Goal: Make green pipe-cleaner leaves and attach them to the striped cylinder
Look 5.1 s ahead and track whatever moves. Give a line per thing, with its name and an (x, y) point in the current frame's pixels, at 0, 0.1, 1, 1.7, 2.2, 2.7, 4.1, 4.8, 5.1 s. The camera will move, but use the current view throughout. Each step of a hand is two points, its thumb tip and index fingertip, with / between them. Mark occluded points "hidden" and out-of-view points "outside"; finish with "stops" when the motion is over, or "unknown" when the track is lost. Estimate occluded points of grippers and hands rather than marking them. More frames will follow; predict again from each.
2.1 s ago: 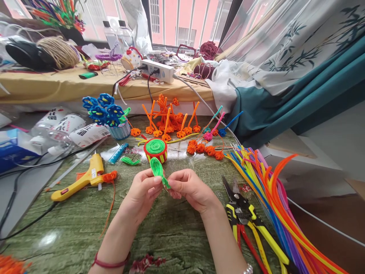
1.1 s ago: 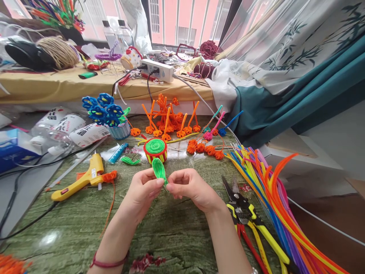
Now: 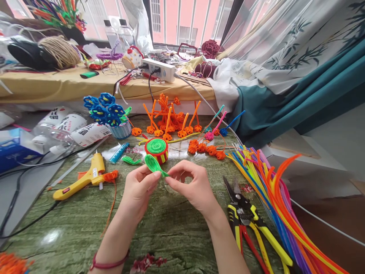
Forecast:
green pipe-cleaner leaf with wire stem: (153, 165) (153, 164) (144, 162) (147, 163) (156, 175) (158, 171) (153, 165) (152, 162) (151, 162)
left hand: (163, 172)/(157, 179) (164, 171)/(158, 177) (157, 167)/(144, 181) (158, 170)/(150, 179) (163, 187)/(160, 191) (167, 182)/(166, 185) (163, 172)/(156, 182) (163, 170)/(159, 174) (162, 168)/(161, 166)
right hand: (164, 178)/(167, 178) (167, 176)/(167, 177) (165, 174)/(160, 174) (164, 175)/(161, 178) (168, 201)/(168, 201) (167, 197)/(163, 200) (167, 177)/(168, 177) (167, 175)/(168, 175) (168, 172)/(166, 175)

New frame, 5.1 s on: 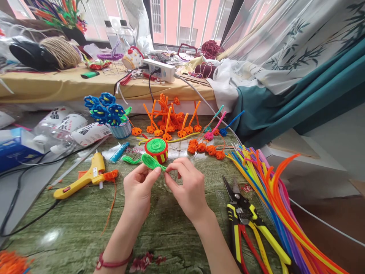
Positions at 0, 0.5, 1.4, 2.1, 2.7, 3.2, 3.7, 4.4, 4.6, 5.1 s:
green pipe-cleaner leaf with wire stem: (151, 161) (153, 164) (142, 161) (142, 160) (146, 162) (154, 165) (156, 166) (156, 167) stops
left hand: (162, 168)/(161, 165) (163, 170)/(157, 182) (155, 166)/(147, 177) (154, 164)/(143, 181) (156, 168)/(148, 181) (162, 172)/(157, 180) (165, 176)/(155, 184) (163, 174)/(157, 180) (165, 177)/(156, 185) (164, 181)/(157, 188)
right hand: (168, 171)/(166, 174) (166, 173)/(168, 177) (164, 168)/(160, 170) (162, 170)/(162, 171) (157, 173)/(156, 174) (164, 176)/(163, 178) (161, 179)/(163, 180) (163, 175)/(163, 181) (163, 181)/(164, 185) (165, 188)/(165, 195)

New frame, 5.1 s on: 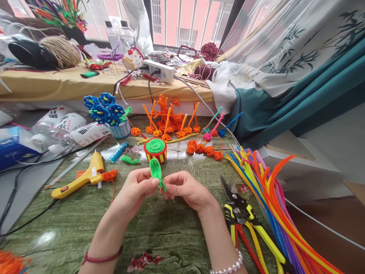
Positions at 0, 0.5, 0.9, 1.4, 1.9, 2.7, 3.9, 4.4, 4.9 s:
green pipe-cleaner leaf with wire stem: (156, 170) (159, 175) (158, 172) (159, 168) (159, 165) (153, 162) (146, 172) (149, 165) (152, 166)
left hand: (162, 181)/(156, 188) (162, 191)/(160, 194) (162, 186)/(158, 189) (163, 180)/(155, 185) (166, 173)/(157, 181) (161, 170)/(152, 178) (162, 181)/(164, 183) (166, 175)/(161, 177) (162, 169)/(151, 184)
right hand: (163, 188)/(163, 195) (156, 206)/(159, 197) (158, 200)/(161, 189) (158, 190)/(167, 189) (165, 177)/(169, 187) (162, 173)/(162, 183) (159, 188)/(159, 193) (157, 181)/(162, 185) (158, 181)/(162, 192)

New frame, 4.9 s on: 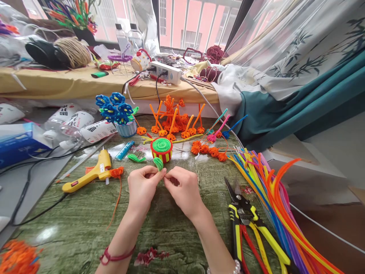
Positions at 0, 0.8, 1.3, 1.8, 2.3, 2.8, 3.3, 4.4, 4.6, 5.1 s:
green pipe-cleaner leaf with wire stem: (159, 164) (169, 164) (163, 159) (163, 160) (165, 163) (159, 160) (158, 160) (172, 158) (179, 169) (180, 178)
left hand: (168, 167)/(158, 181) (170, 179)/(166, 185) (166, 164)/(163, 173) (163, 163)/(164, 171) (171, 171)/(175, 176) (170, 168)/(165, 175) (165, 165)/(163, 176) (167, 164)/(165, 176) (172, 166)/(171, 185) (176, 195)/(172, 203)
right hand: (164, 179)/(169, 189) (168, 185)/(165, 191) (164, 173)/(164, 179) (167, 176)/(164, 185) (169, 178)/(167, 185) (165, 174)/(165, 180) (167, 175)/(163, 181) (173, 163)/(170, 162) (179, 161)/(174, 165) (183, 173)/(177, 167)

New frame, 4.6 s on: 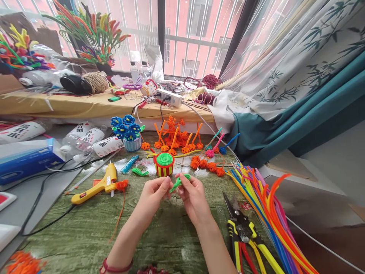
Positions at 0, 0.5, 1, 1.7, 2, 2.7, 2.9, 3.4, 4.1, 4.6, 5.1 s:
green pipe-cleaner leaf with wire stem: (180, 181) (181, 188) (177, 188) (179, 180) (182, 180) (173, 173) (175, 173) (145, 180) (146, 179) (145, 183) (144, 183)
left hand: (174, 178)/(173, 196) (177, 204)/(173, 212) (172, 201)/(170, 204) (172, 197)/(170, 209) (173, 198)/(170, 204) (170, 194)/(169, 202) (164, 194)/(161, 205) (156, 183)/(156, 189) (154, 181)/(157, 184) (164, 193)/(162, 191) (162, 191)/(159, 190)
right hand: (180, 174)/(176, 178) (183, 183)/(178, 179) (173, 195)/(168, 185) (174, 187)/(170, 179) (178, 182)/(171, 180) (165, 187)/(156, 184) (165, 185)/(158, 190) (157, 194)/(158, 202) (158, 195)/(157, 205) (159, 198)/(155, 214) (160, 195)/(152, 212)

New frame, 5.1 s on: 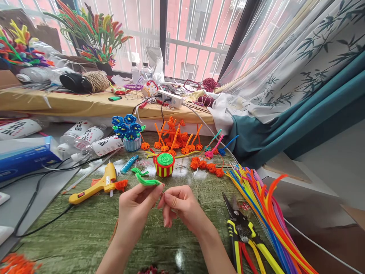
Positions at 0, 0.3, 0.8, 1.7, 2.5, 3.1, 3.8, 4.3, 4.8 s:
green pipe-cleaner leaf with wire stem: (147, 181) (143, 177) (137, 180) (128, 181) (121, 184) (139, 196) (154, 238) (155, 245) (153, 249)
red and yellow striped cylinder with green top: (165, 165) (165, 165) (165, 165) (165, 165) (165, 213) (180, 217) (180, 220) stops
left hand: (164, 189)/(161, 188) (162, 183)/(158, 184) (156, 185)/(152, 186) (148, 178)/(148, 181) (148, 183)/(148, 187) (167, 199)/(166, 204) (163, 211)/(172, 220) (162, 215)/(173, 225) (161, 216)/(173, 225)
right hand: (163, 193)/(155, 211) (167, 189)/(161, 197) (156, 198)/(154, 206) (162, 183)/(160, 179) (158, 223)/(165, 192) (171, 227)/(180, 199) (176, 239)/(176, 201) stops

